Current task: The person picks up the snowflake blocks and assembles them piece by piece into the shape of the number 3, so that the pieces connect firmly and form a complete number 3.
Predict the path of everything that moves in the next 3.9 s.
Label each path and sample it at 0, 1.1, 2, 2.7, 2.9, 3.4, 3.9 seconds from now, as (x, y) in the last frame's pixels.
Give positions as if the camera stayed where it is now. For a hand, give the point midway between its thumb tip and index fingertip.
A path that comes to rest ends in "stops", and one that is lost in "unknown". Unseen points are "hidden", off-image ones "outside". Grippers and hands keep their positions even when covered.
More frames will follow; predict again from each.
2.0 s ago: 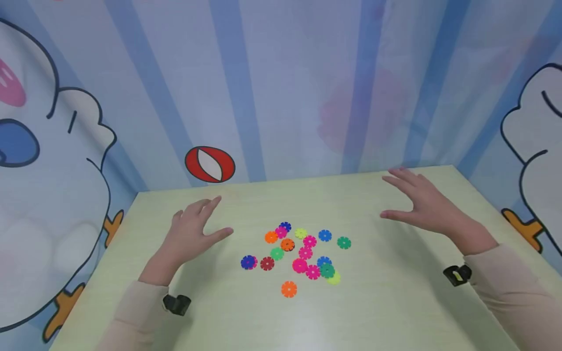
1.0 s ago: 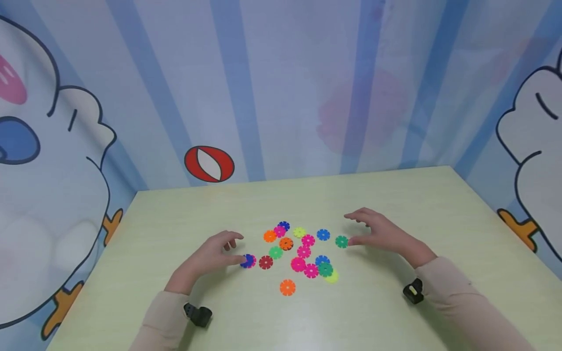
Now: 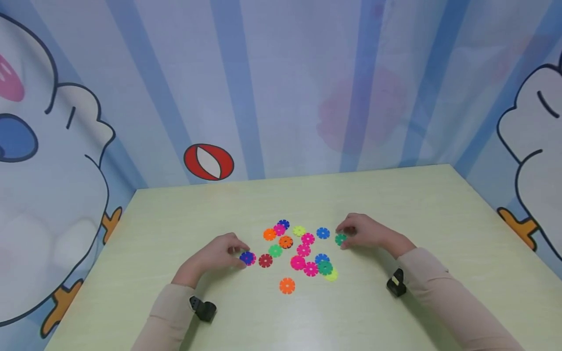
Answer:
dark blue snowflake block: (247, 257) (245, 257) (245, 247) (275, 232) (281, 230) (290, 233) (293, 235)
green snowflake block: (341, 239) (342, 238) (342, 229) (317, 221) (314, 222) (311, 223) (307, 228)
left hand: (250, 252) (248, 251) (247, 241) (275, 225) (281, 223) (288, 223) (290, 225)
right hand: (333, 235) (336, 234) (337, 223) (316, 217) (313, 217) (309, 218) (305, 224)

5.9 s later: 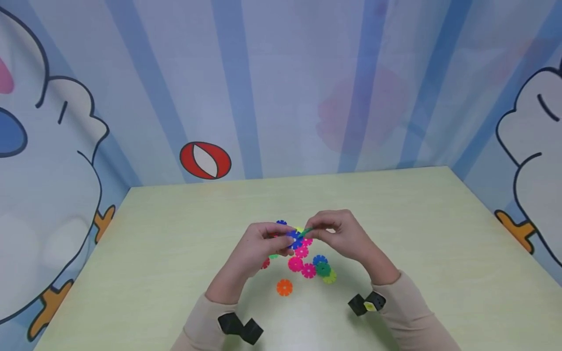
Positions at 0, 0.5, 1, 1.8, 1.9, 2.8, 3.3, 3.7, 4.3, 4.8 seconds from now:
light blue snowflake block: (321, 234) (321, 234) (321, 234) (321, 234) (321, 234) (321, 233) (323, 231) (324, 225) (319, 222) (311, 225)
right hand: (303, 230) (302, 233) (308, 222) (313, 225) (314, 226) (315, 230) (318, 227) (320, 219) (316, 214) (310, 218)

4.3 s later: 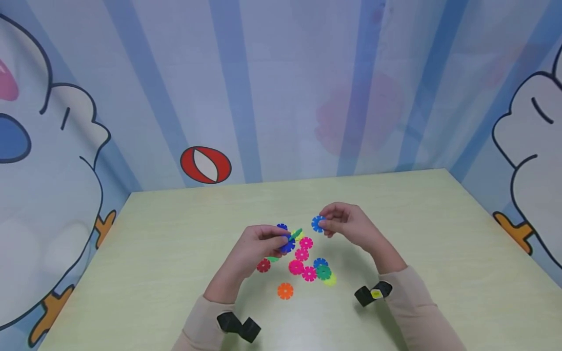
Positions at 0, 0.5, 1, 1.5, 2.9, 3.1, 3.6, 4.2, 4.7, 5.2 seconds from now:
dark blue snowflake block: (287, 244) (288, 245) (289, 246) (288, 245) (287, 248) (287, 247) (293, 256) (291, 272) (287, 270) (283, 265)
green snowflake block: (296, 234) (297, 236) (298, 238) (298, 238) (297, 242) (297, 242) (301, 248) (298, 263) (294, 260) (289, 255)
light blue snowflake block: (319, 224) (311, 227) (310, 230) (309, 232) (306, 237) (306, 236) (309, 239) (305, 252) (301, 248) (295, 243)
left hand: (287, 232) (289, 233) (290, 234) (289, 232) (290, 235) (290, 235) (295, 242) (301, 243) (297, 242) (292, 238)
right hand: (316, 217) (310, 220) (308, 223) (307, 224) (305, 228) (304, 228) (307, 230) (300, 240) (304, 236) (320, 248)

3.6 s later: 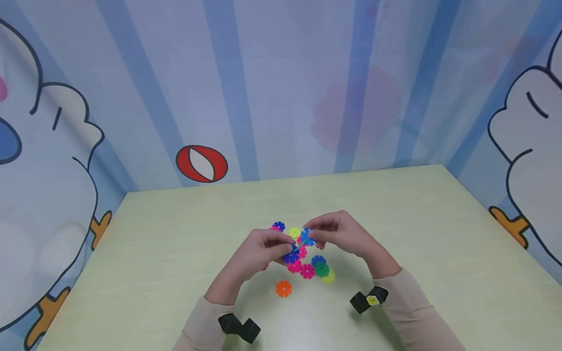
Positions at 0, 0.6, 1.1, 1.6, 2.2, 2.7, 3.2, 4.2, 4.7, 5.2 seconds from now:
dark blue snowflake block: (291, 254) (289, 270) (285, 268) (280, 264) (279, 263) (279, 264) (280, 264) (282, 264) (284, 266) (285, 267)
green snowflake block: (299, 246) (296, 261) (292, 258) (286, 253) (285, 252) (285, 253) (286, 253) (287, 254) stops
light blue snowflake block: (306, 237) (303, 250) (299, 247) (293, 241) (291, 240) (292, 241) stops
green snowflake block: (321, 269) (321, 269) (321, 269) (321, 269) (321, 269) (321, 267) (321, 266) (313, 237) (309, 235) (308, 237)
right hand: (304, 228) (297, 238) (301, 234) (317, 245) (314, 259) (315, 261) (316, 260) (309, 232) stops

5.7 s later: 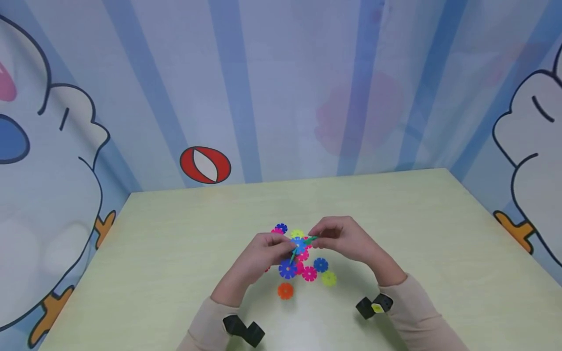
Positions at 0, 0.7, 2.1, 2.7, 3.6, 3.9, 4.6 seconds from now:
dark blue snowflake block: (288, 269) (287, 271) (285, 266) (293, 271) (305, 289) (304, 291) (300, 287)
green snowflake block: (292, 258) (293, 260) (291, 256) (296, 261) (303, 276) (301, 278) (297, 275)
light blue snowflake block: (299, 246) (299, 247) (298, 246) (301, 249) (299, 264) (298, 264) (293, 263)
right hand: (308, 236) (307, 238) (304, 239) (306, 238) (302, 245) (300, 245) (312, 256)

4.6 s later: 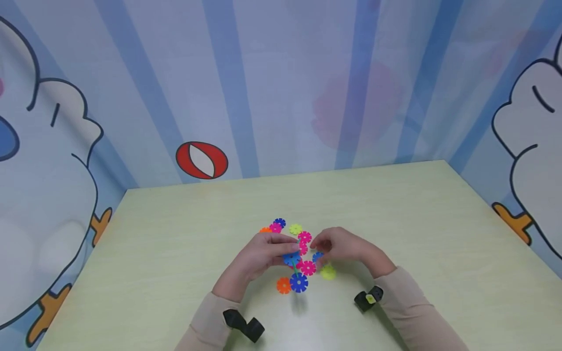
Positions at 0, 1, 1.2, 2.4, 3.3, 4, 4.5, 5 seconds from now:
dark blue snowflake block: (299, 282) (298, 282) (298, 282) (290, 284) (288, 284) (290, 287) (300, 300) (302, 302)
green snowflake block: (295, 270) (294, 270) (294, 269) (290, 272) (289, 273) (291, 274) (297, 288) (298, 289)
light blue snowflake block: (292, 258) (291, 258) (291, 258) (290, 260) (291, 260) (291, 263) (293, 274) (293, 276)
green snowflake block: hidden (297, 244) (297, 244) (300, 250) (300, 251) (300, 253) (299, 263) (298, 265)
light blue snowflake block: (318, 257) (319, 253) (317, 240) (307, 239) (306, 241) (306, 243) (304, 253) (303, 254)
right hand: (310, 251) (313, 243) (312, 232) (304, 230) (304, 232) (301, 233) (298, 241) (298, 240)

